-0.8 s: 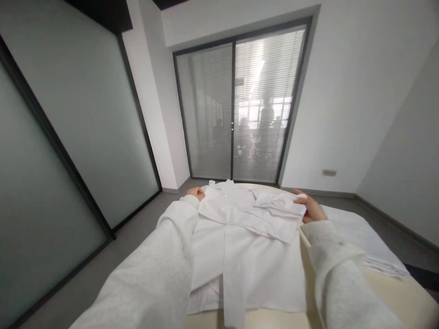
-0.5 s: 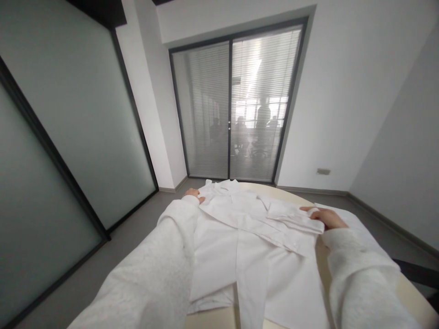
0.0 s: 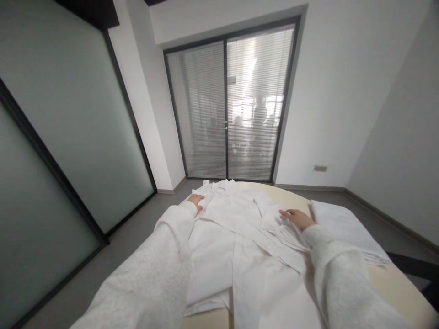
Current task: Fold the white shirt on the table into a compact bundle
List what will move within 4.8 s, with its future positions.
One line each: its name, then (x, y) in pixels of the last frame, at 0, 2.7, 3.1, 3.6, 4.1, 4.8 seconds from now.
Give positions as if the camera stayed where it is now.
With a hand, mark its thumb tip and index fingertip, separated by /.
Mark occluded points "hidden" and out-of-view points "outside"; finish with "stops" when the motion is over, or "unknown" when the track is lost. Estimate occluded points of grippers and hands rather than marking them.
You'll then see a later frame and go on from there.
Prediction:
white shirt: (247, 245) (250, 249) (245, 250) stops
left hand: (201, 209)/(204, 198) (201, 216)/(202, 200) (199, 210)/(200, 198) (197, 212)/(202, 199) (203, 222)/(208, 214) (204, 217)/(210, 212)
right hand: (281, 212)/(284, 218) (254, 249)/(253, 235) (231, 324)/(228, 283) (255, 277)/(256, 280) unknown

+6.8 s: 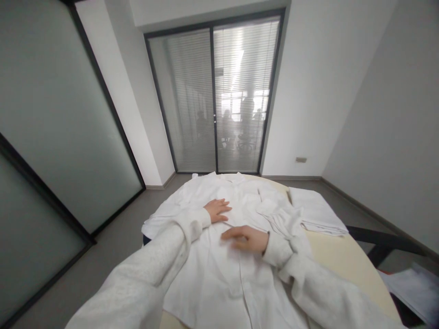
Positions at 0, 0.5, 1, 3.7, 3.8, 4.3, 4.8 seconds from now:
left hand: (227, 221)/(232, 209) (227, 222)/(231, 212) (216, 195)/(224, 200) (215, 215)/(219, 209) (215, 212)/(217, 209) (203, 204)/(203, 197) (201, 199)/(202, 191)
right hand: (233, 247)/(223, 239) (266, 212)/(272, 210) (241, 198)/(236, 192) unknown

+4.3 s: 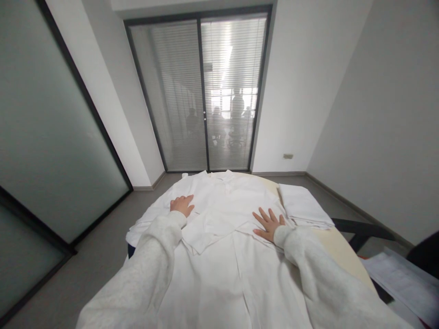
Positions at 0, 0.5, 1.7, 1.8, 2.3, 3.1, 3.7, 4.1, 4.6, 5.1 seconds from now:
left hand: (192, 206)/(192, 198) (189, 200)/(190, 192) (184, 199)/(183, 194) (184, 201)/(183, 200) (183, 199)/(183, 200) (185, 204)/(183, 201) (184, 199)/(183, 200) (192, 193)/(191, 188) (199, 194)/(201, 192) (195, 198)/(193, 196)
right hand: (253, 231)/(253, 214) (249, 221)/(249, 207) (267, 239)/(267, 234) (251, 243)/(246, 228) (206, 260)/(195, 250) (190, 316)/(191, 296) (194, 319)/(189, 315) (196, 325)/(181, 311) (214, 302)/(207, 298) (229, 310)/(219, 290)

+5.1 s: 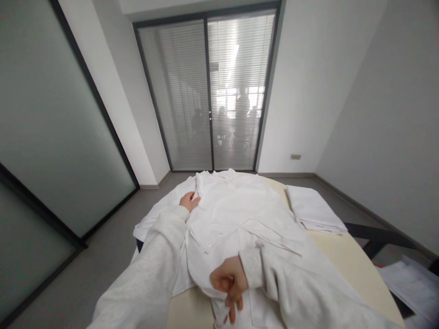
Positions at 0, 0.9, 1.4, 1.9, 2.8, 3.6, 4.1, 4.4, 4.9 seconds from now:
white shirt: (241, 233) (245, 233) (245, 233) (246, 233) (249, 235) stops
left hand: (200, 197)/(197, 195) (220, 214)/(225, 209) (221, 211)/(224, 212) (227, 215)/(232, 213) (227, 218)/(234, 215) (229, 225)/(234, 213) (230, 225)/(232, 209) (233, 246)/(238, 219) (231, 247)/(238, 223)
right hand: (233, 314)/(222, 291) (214, 234)/(214, 233) (218, 266)/(216, 266) (228, 266)/(229, 276) (252, 268)/(256, 287) (232, 223)/(234, 218) (235, 222)/(232, 217) (236, 222)/(232, 217) (235, 231)/(244, 235)

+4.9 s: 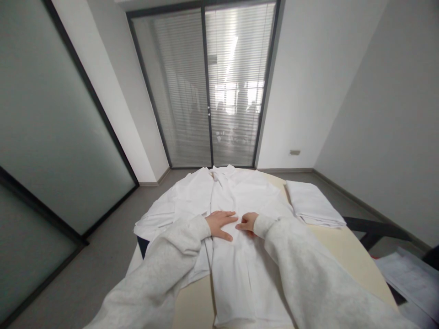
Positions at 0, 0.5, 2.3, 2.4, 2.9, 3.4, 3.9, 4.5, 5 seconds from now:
left hand: (232, 242)/(239, 219) (231, 244)/(238, 220) (232, 283)/(251, 296) (236, 261)/(250, 268) (221, 200)/(222, 191) (220, 197)/(221, 192) (212, 196)/(216, 191) (214, 191)/(214, 188) (217, 199)/(219, 191)
right hand: (236, 227)/(244, 231) (241, 246)/(239, 242) (227, 226)/(222, 214) (227, 226)/(222, 214) (229, 236)/(220, 221) unknown

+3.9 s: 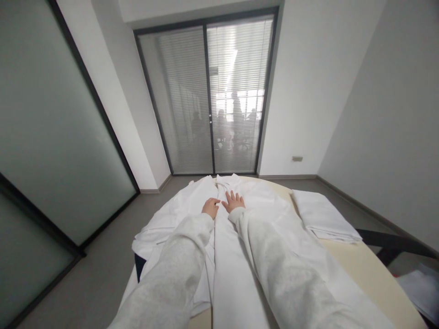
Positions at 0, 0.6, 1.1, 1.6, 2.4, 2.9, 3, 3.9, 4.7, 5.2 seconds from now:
left hand: (216, 206)/(220, 202) (218, 202)/(218, 198) (221, 210)/(223, 202) (223, 204)/(223, 203) (225, 204)/(223, 199) (222, 202)/(221, 196) (222, 200)/(220, 195) (221, 198)/(217, 190) (226, 207)/(228, 197) (229, 212)/(233, 204)
right hand: (222, 202)/(227, 193) (226, 212)/(231, 201) (227, 200)/(231, 200) (229, 190)/(228, 190) (224, 193)/(224, 192) (231, 193)/(229, 191) (229, 196)/(226, 194) (221, 196)/(220, 195) (239, 189)/(240, 184) (236, 198)/(239, 193)

